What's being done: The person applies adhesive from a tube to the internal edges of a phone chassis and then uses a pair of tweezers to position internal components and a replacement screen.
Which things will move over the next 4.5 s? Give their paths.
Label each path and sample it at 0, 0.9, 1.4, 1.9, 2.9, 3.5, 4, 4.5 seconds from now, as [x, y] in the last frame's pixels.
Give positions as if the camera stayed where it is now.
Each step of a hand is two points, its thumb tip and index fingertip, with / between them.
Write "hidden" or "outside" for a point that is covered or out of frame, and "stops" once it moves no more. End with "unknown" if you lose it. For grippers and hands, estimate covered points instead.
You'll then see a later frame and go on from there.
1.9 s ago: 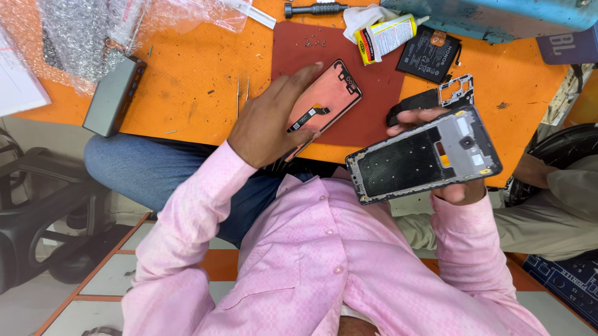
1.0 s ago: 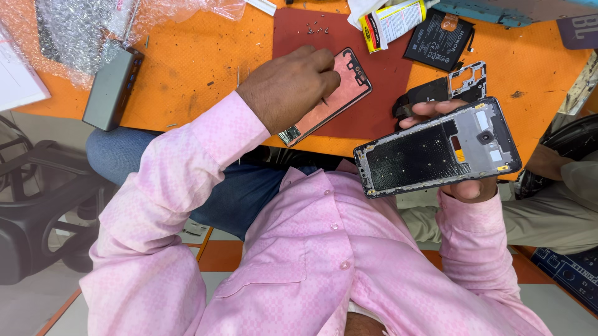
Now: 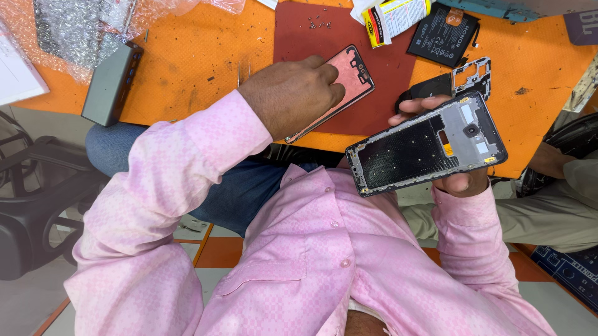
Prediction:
grey and black phone chassis: [427, 145] [426, 144] [425, 144] [422, 144] [435, 143] [457, 141] stops
replacement screen with copper-pink back: [332, 93] [329, 94] [329, 94] [331, 94] [332, 92] [329, 89] [329, 92] [330, 105]
left hand: [317, 105]/[322, 96] [308, 99]/[315, 93] [305, 101]/[306, 96] [305, 110]/[305, 103] [304, 107]/[331, 71] [320, 142]/[293, 77] [315, 146]/[300, 76] [321, 133]/[309, 112]
right hand: [462, 185]/[427, 102] [461, 187]/[425, 104] [461, 186]/[425, 102] [459, 185]/[421, 101] [471, 187]/[438, 104] [483, 193]/[471, 105] [486, 195]/[468, 107] [503, 181]/[459, 101]

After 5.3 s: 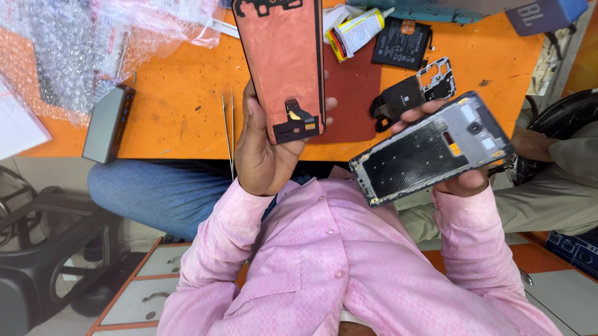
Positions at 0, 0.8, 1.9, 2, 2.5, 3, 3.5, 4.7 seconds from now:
grey and black phone chassis: [432, 149] [469, 148] [459, 138] [466, 141] [456, 144] [452, 146] [438, 155] [399, 145]
replacement screen with copper-pink back: [285, 63] [428, 62] [421, 52] [421, 50] [390, 34] [381, 35] [377, 38] hidden
left hand: [247, 101]/[274, 64] [399, 131]/[392, 32] [395, 121]/[392, 16] [396, 122]/[394, 15] [388, 105]/[390, 22] [381, 102]/[390, 28] [373, 96]/[383, 24] [391, 89]/[398, 15]
right hand: [474, 180]/[427, 110] [528, 178]/[459, 97] [512, 170]/[439, 91] [522, 172]/[448, 92] [506, 169]/[452, 98] [503, 171]/[448, 98] [507, 161]/[442, 105] [418, 135]/[398, 94]

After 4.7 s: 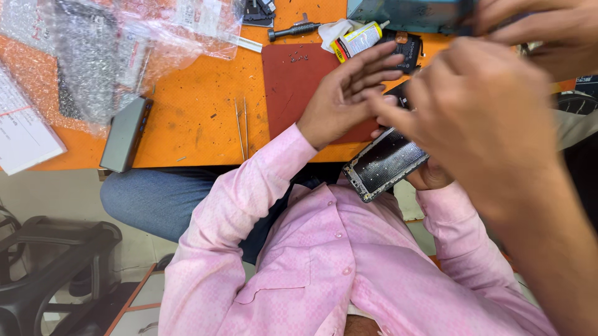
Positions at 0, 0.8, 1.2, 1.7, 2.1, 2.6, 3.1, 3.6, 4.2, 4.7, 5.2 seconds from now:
grey and black phone chassis: [397, 149] [385, 142] [377, 122] [375, 121] [374, 121] [372, 116] [380, 115] [387, 114] [384, 118] [368, 120] [365, 114]
left hand: [388, 102]/[390, 46] [216, 126]/[203, 118] [344, 186]/[310, 105] [342, 167]/[318, 91] [343, 169]/[317, 91] [340, 167]/[313, 88] [258, 142]/[276, 89] [293, 141]/[284, 102] [293, 168]/[290, 161] [288, 145]/[285, 136] [397, 220]/[410, 219]
right hand: [413, 138]/[393, 107] [425, 155]/[377, 104] [408, 147]/[376, 84] [395, 162]/[382, 86] [389, 161]/[381, 86] [394, 154]/[379, 81] [400, 152]/[388, 81] [410, 149]/[397, 82] [402, 156]/[394, 83] [385, 158]/[376, 88] [384, 149]/[374, 79]

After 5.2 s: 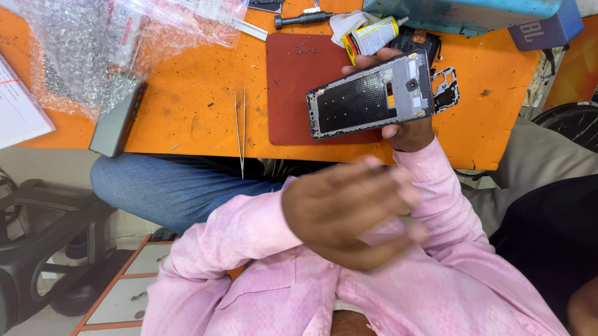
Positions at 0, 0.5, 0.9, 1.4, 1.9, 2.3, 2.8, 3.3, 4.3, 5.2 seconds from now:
grey and black phone chassis: [370, 96] [366, 95] [359, 81] [360, 96] [355, 93] [352, 95] [347, 98] [356, 102] [361, 105] [376, 96]
replacement screen with copper-pink back: hidden hidden hidden outside [581, 216] [458, 51] [226, 76] [298, 94] [323, 90] [336, 94]
left hand: [396, 216]/[411, 218] [463, 195]/[474, 91] [519, 166]/outside [556, 204]/outside [538, 218]/[548, 208] [359, 114]/[362, 73] [216, 112]/[245, 66] [294, 140]/[274, 67] [320, 139]/[309, 69] [320, 137]/[330, 63]
right hand: [387, 136]/[382, 56] [538, 193]/[472, 115] [581, 209]/[520, 211] [596, 202]/[574, 183] outside/[576, 183] [595, 213]/[520, 139] [364, 132]/[351, 59] [362, 133]/[357, 60] [360, 134]/[353, 65] [367, 136]/[354, 63]

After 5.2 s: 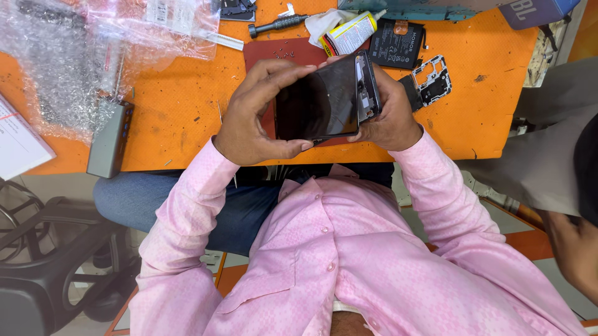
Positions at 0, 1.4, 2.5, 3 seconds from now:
replacement screen with copper-pink back: [318, 101] [327, 97] [329, 103] [329, 118]
left hand: [307, 145]/[307, 70] [316, 142]/[320, 67] [312, 145]/[325, 73] [317, 145]/[312, 79]
right hand: [352, 141]/[335, 65] [350, 139]/[335, 71] [345, 144]/[333, 73] [327, 128]/[336, 73]

